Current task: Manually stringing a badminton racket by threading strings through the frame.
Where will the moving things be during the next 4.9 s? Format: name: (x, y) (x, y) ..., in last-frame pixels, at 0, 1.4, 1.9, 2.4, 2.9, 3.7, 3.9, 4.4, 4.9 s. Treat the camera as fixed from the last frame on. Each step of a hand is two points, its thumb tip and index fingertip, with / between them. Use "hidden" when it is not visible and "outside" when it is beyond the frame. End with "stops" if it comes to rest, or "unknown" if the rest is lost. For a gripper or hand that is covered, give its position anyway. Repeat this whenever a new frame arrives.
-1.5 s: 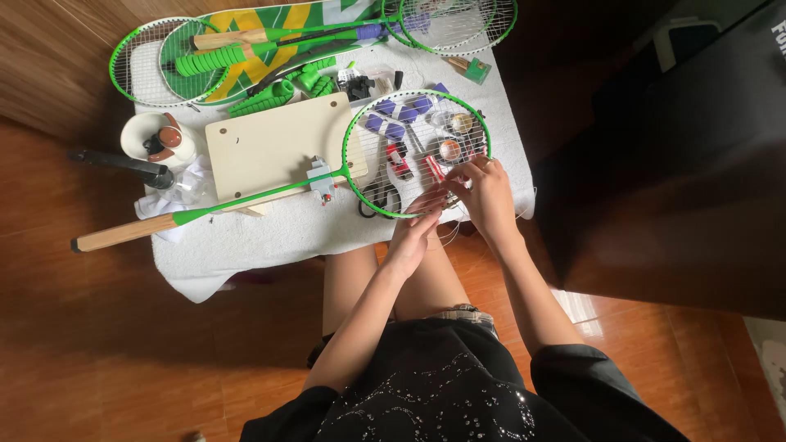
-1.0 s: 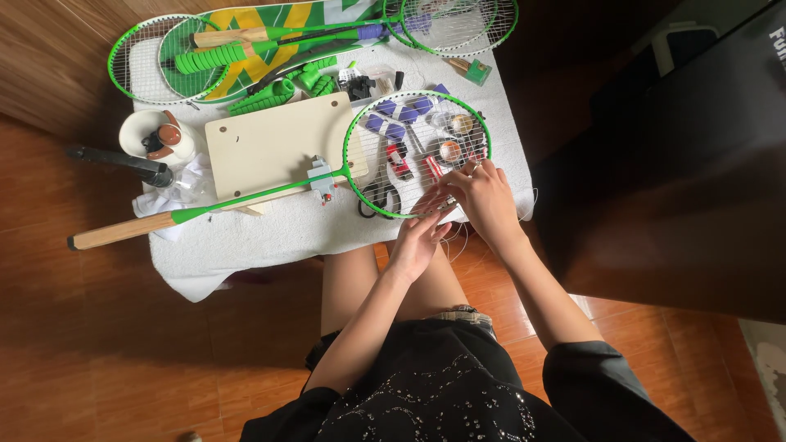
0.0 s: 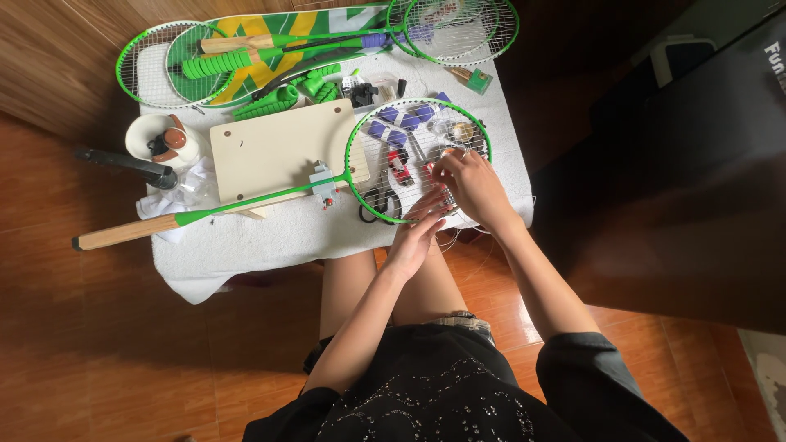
thin white racket string: (442, 196) (438, 195) (434, 190) (429, 190) (428, 188) (426, 187) (427, 186) (427, 185) (426, 179)
left hand: (437, 214)/(438, 187) (426, 208)/(425, 180) (430, 215)/(425, 180) (405, 210)/(414, 189) (392, 193)/(418, 176) (385, 187)/(411, 172) (386, 187)/(411, 174) (388, 184)/(413, 168) (382, 178)/(412, 164)
right hand: (439, 178)/(439, 175) (432, 182)/(432, 173) (424, 166)/(425, 159) (426, 177)/(428, 169) (426, 178)/(426, 168) (418, 169)/(424, 156) (424, 172)/(425, 163) (421, 166)/(422, 161) (416, 155)/(419, 145)

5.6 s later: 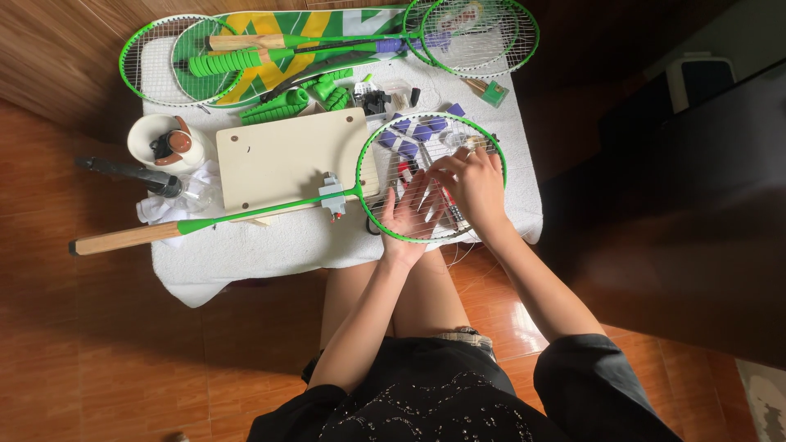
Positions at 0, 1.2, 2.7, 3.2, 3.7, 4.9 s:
thin white racket string: (437, 192) (436, 186) (435, 183) (434, 183) (436, 181) (437, 175)
left hand: (389, 188)/(420, 173) (383, 177)/(419, 165) (385, 175)/(420, 162) (381, 174)/(413, 160) (388, 174)/(418, 157) (388, 166)/(421, 149)
right hand: (432, 175)/(434, 169) (427, 154)/(432, 143) (427, 146)/(429, 141) (425, 162)/(427, 154) (427, 160)/(430, 150) (428, 151)/(429, 143)

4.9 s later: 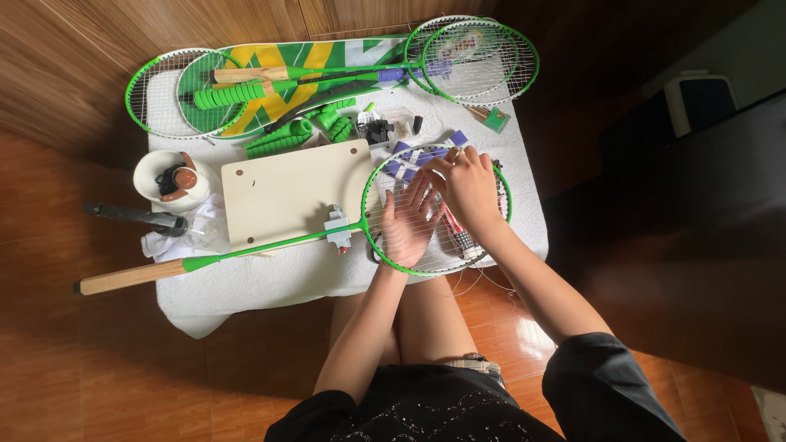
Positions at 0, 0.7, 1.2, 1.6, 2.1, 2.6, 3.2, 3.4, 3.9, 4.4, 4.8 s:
thin white racket string: (437, 199) (436, 187) (449, 163) (449, 163) (444, 169) (440, 169) (441, 169) (441, 169) (442, 165) (442, 156) (457, 122)
left hand: (388, 191)/(421, 172) (392, 181)/(427, 165) (392, 172)/(437, 160) (394, 170)/(440, 158) (397, 170)/(439, 158) (399, 171)/(436, 156) (399, 170)/(438, 158) (398, 170)/(438, 158) (395, 168)/(438, 157) (396, 166)/(441, 153) (393, 173)/(434, 163)
right hand: (428, 176)/(429, 168) (428, 157)/(427, 152) (461, 110)/(459, 112) (462, 126)/(457, 126) (448, 159)/(446, 150) (443, 162)/(443, 154) (442, 163)/(442, 155) (441, 161)/(441, 153) (436, 153)/(450, 136) (442, 146)/(443, 141) (491, 87)/(488, 87)

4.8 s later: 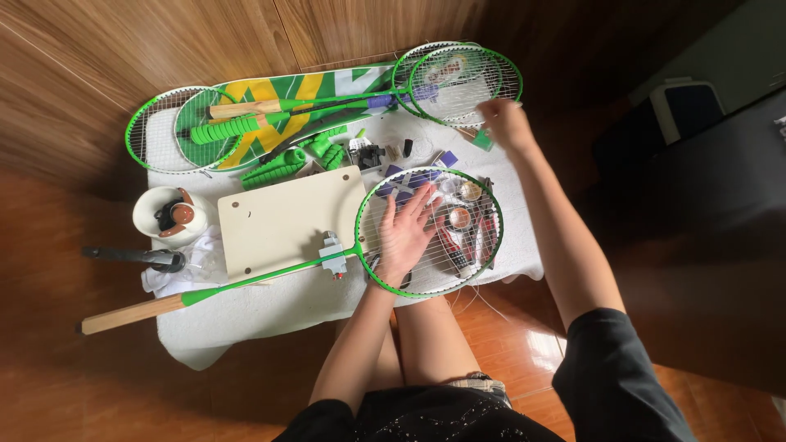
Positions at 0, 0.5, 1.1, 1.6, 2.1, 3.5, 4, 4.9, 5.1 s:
thin white racket string: (450, 142) (495, 118) (425, 149) (517, 118) (472, 119) (445, 142) (487, 137) (428, 148) (427, 142)
left hand: (389, 197)/(428, 185) (377, 299)/(391, 299) (360, 188)/(351, 172) (361, 195)/(360, 171) (360, 200)/(359, 174) stops
right hand: (480, 109)/(477, 109) (579, 44)/(569, 65) (422, 147)/(418, 144) (572, 106)/(576, 105) (488, 124)/(483, 114) (448, 136)/(441, 129) (524, 130)/(513, 131) (426, 148)/(426, 143) (426, 141)/(425, 137)

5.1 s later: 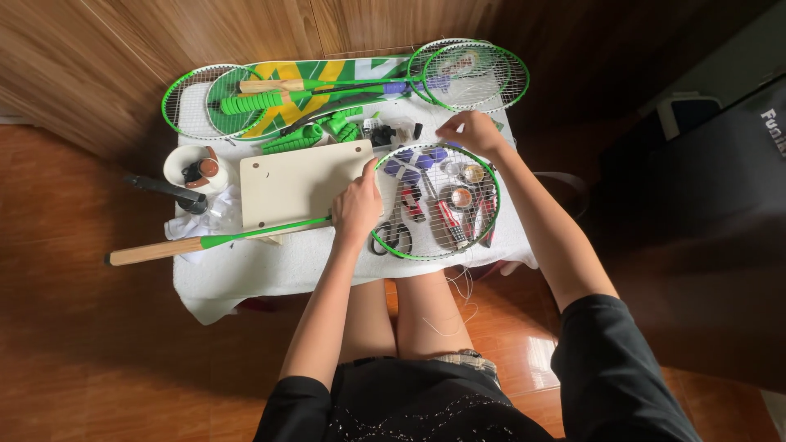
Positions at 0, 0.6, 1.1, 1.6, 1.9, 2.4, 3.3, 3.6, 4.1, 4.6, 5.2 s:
thin white racket string: (441, 136) (536, 151) (442, 139) (497, 133) (545, 152) (444, 142) (541, 141) (458, 131) (471, 130) (514, 118) (484, 147)
left hand: (371, 183)/(371, 159) (373, 182)/(374, 158) (372, 184)/(372, 158) (371, 183)/(373, 159) (372, 184)/(373, 159) (371, 183)/(372, 160) (371, 183)/(373, 160) (370, 186)/(371, 160) (368, 186)/(369, 161) (369, 187)/(372, 162) (406, 143)/(402, 123)
right hand: (440, 135)/(440, 132) (590, 141)/(594, 151) (444, 139)/(440, 134) (545, 127)/(549, 126) (610, 148)/(614, 157) (444, 145)/(441, 141) (608, 139)/(598, 137) (468, 132)/(460, 125) (496, 115)/(489, 119) (548, 97)/(543, 104) (511, 167)/(510, 163)

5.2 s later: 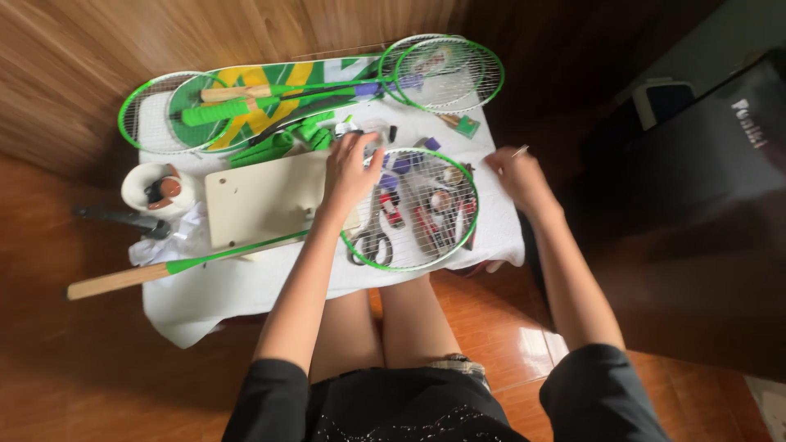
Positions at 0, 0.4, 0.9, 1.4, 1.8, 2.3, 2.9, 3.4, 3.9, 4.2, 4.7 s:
thin white racket string: (461, 145) (425, 122) (417, 121) (409, 125) (464, 129) (420, 139) (414, 141) (409, 149) (406, 156) stops
left hand: (378, 147)/(371, 127) (430, 117)/(433, 126) (412, 109)/(414, 113) (409, 111)/(411, 116) (354, 196)/(361, 171) (346, 307)/(365, 298) (385, 285)/(397, 288) (394, 208)/(414, 204) (360, 175)/(404, 163) (360, 174)/(405, 165) (369, 172)/(405, 169)
right hand: (488, 165)/(487, 161) (459, 175)/(450, 184) (470, 176)/(452, 181) (475, 178)/(462, 184) (502, 200)/(503, 178) (418, 141)/(413, 136) (417, 136)/(406, 135) (410, 144)/(404, 145) (409, 149)/(403, 148) stops

